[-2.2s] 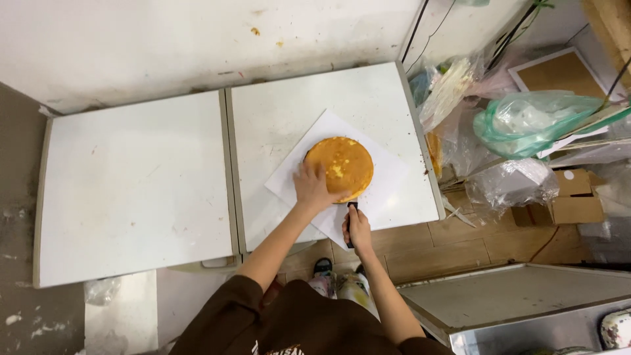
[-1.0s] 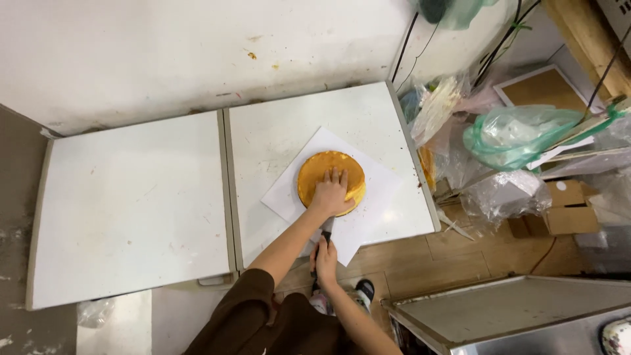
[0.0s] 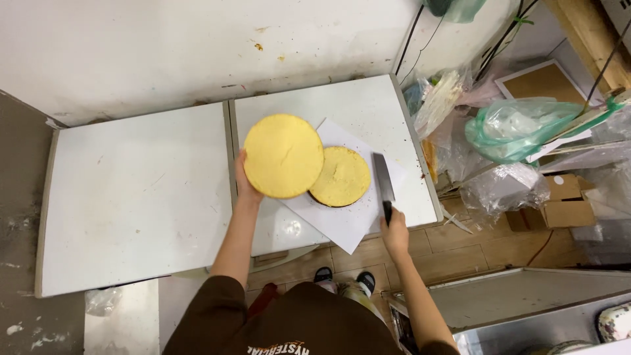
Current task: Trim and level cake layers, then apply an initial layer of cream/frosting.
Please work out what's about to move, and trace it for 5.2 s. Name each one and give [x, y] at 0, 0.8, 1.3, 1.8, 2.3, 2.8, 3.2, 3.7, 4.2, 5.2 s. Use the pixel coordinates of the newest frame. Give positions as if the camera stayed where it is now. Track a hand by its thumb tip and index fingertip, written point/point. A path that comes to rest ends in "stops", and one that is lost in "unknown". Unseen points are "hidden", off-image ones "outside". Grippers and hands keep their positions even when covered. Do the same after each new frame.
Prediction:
black-handled kitchen knife: [385, 190] [515, 153] stops
sponge layer with golden-brown crust: [283, 156] [271, 221] [331, 182] [345, 174] [386, 126] stops
thin yellow sponge layer: [339, 177] [340, 171] [426, 172] [528, 281] [569, 323] outside outside outside outside outside
left hand: [243, 151]/[262, 143] [244, 222]/[254, 214] [308, 179]/[313, 173] [354, 173]/[341, 149] [523, 285]/[528, 283] outside outside outside [623, 282]/[602, 275] outside
right hand: [382, 217]/[391, 208] [357, 161]/[368, 161] [446, 165]/[463, 162] [552, 277]/[573, 280] outside outside outside outside outside outside

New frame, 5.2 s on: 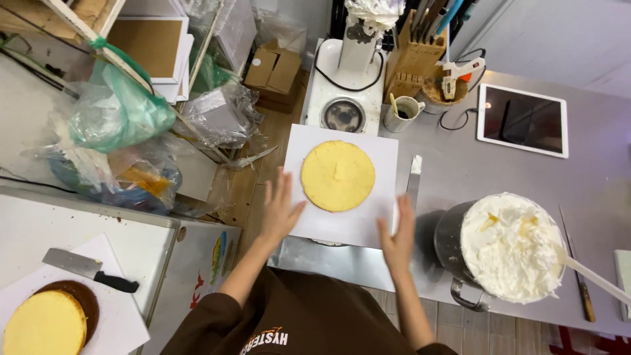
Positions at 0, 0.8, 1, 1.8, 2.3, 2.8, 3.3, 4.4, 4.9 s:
long metal icing spatula: [409, 202] [405, 208] [447, 223] [508, 264] [436, 240] [375, 217] [369, 211] [503, 256] [537, 269]
left hand: [307, 205]/[291, 174] [292, 200]/[270, 180] [291, 200]/[270, 180] [292, 195]/[272, 175] [293, 198]/[273, 176] [293, 196]/[274, 173] [293, 194]/[273, 172] [287, 192]/[266, 171] [288, 191]/[268, 170]
right hand: [379, 219]/[400, 198] [397, 218]/[397, 220] [446, 238]/[440, 238] [511, 267]/[508, 263] [445, 268]/[445, 243] [376, 228]/[374, 214] [375, 227]/[375, 214] [504, 256]/[506, 242] [537, 270]/[539, 255]

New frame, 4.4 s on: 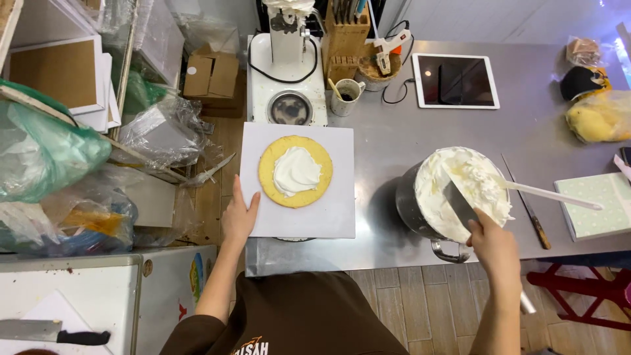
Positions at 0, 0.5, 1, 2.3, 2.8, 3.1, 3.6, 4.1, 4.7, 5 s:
long metal icing spatula: [475, 227] [507, 235] [448, 243] [350, 196] [314, 213] [338, 221] [337, 222] [343, 227] [340, 191] [350, 201]
right hand: [476, 227]/[477, 213] [507, 236]/[508, 221] [447, 250]/[445, 239] [348, 215]/[346, 199] [319, 221]/[315, 206] [342, 231]/[339, 212] [342, 236]/[341, 221] [338, 238]/[335, 220] [339, 204]/[335, 187] [349, 221]/[350, 204]

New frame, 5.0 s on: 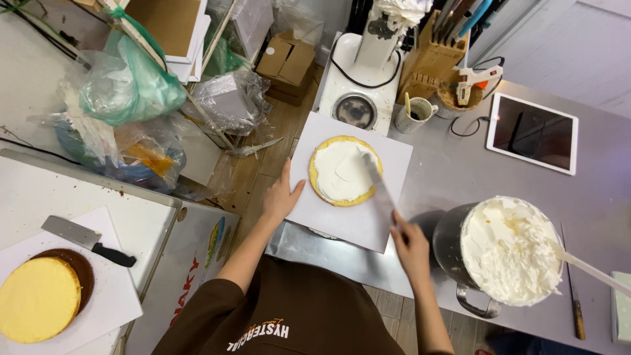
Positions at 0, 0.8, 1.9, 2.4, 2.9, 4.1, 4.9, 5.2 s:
long metal icing spatula: [392, 212] [376, 229] [553, 275] [497, 280] [393, 223] [393, 209] [376, 239] [368, 244]
right hand: [387, 231]/[392, 215] [377, 241]/[375, 223] [556, 281]/[566, 263] [496, 280]/[501, 262] [400, 251]/[399, 227] [390, 224]/[391, 207] [377, 252]/[370, 236] [376, 254]/[374, 237]

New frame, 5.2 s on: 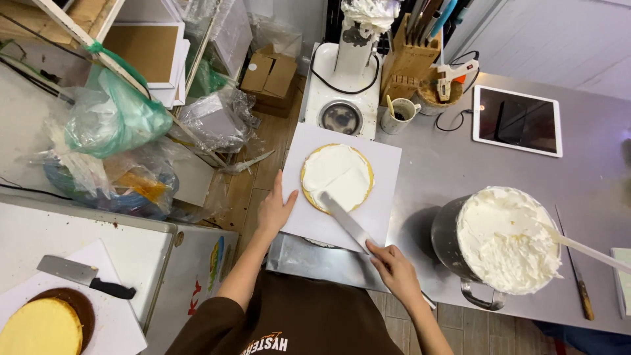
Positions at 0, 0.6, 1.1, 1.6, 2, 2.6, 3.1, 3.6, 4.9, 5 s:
sponge layer with golden-brown crust: [39, 329] [39, 329] [39, 329] [39, 329] [39, 329] [39, 329] [39, 329] [39, 329] outside outside
long metal icing spatula: [370, 246] [382, 241] [571, 274] [529, 252] [518, 270] [400, 240] [385, 254] [396, 244] [242, 350] outside
left hand: [296, 193]/[278, 170] [297, 194]/[279, 171] [292, 197]/[275, 174] [291, 192]/[272, 170] [289, 191]/[270, 170] [293, 192]/[274, 170] [295, 193]/[277, 171] [296, 196]/[279, 173] outside outside
right hand: [379, 255]/[376, 238] [381, 250]/[378, 235] [576, 288]/[577, 269] [530, 254]/[529, 242] [522, 268]/[515, 254] [399, 254]/[397, 234] [386, 268]/[383, 249] [396, 261]/[395, 242] [254, 354]/outside outside

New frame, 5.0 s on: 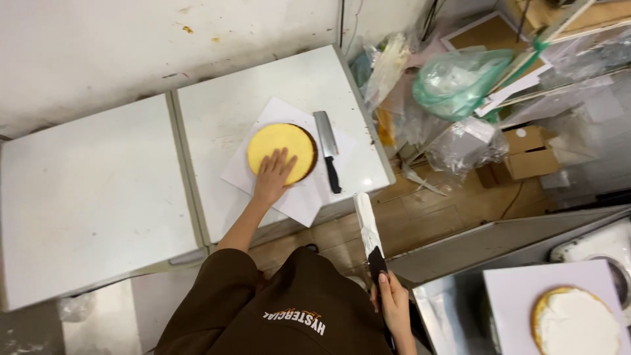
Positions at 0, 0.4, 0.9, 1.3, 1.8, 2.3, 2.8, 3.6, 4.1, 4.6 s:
sponge layer with golden-brown crust: [280, 154] [283, 130] [304, 120] [438, 172] [591, 275] [472, 235] [630, 301] outside outside outside
long metal icing spatula: [377, 262] [371, 254] [408, 268] [478, 267] [596, 336] [560, 227] outside outside outside outside
left hand: [293, 186]/[294, 155] [282, 138]/[273, 132] [307, 110]/[298, 103] [407, 143]/[406, 139] [502, 219]/[511, 209] [407, 150]/[424, 179] [507, 242]/[528, 244] [558, 270]/[567, 252] [518, 294]/[591, 279] [557, 319]/[624, 310]
right hand: [383, 275]/[370, 277] [374, 269]/[364, 275] [397, 285]/[393, 283] [453, 266]/[456, 248] [580, 309]/[590, 301] [506, 239]/[516, 220] [586, 332]/[592, 328] [614, 344]/outside outside outside

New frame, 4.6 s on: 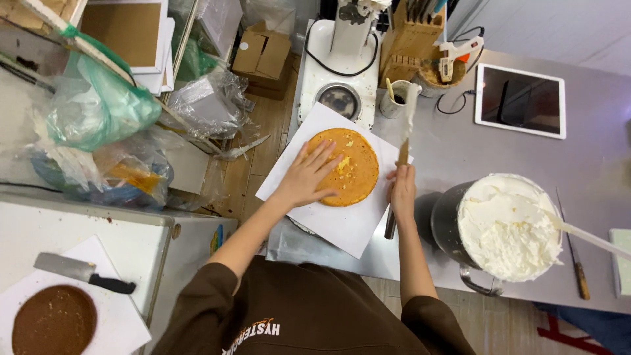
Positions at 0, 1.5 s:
square white cake board: [336, 178] [322, 178]
long metal icing spatula: [402, 162] [503, 232]
left hand: [335, 199]/[340, 157] [277, 201]/[266, 178]
right hand: [403, 167]/[394, 164] [495, 232]/[503, 220]

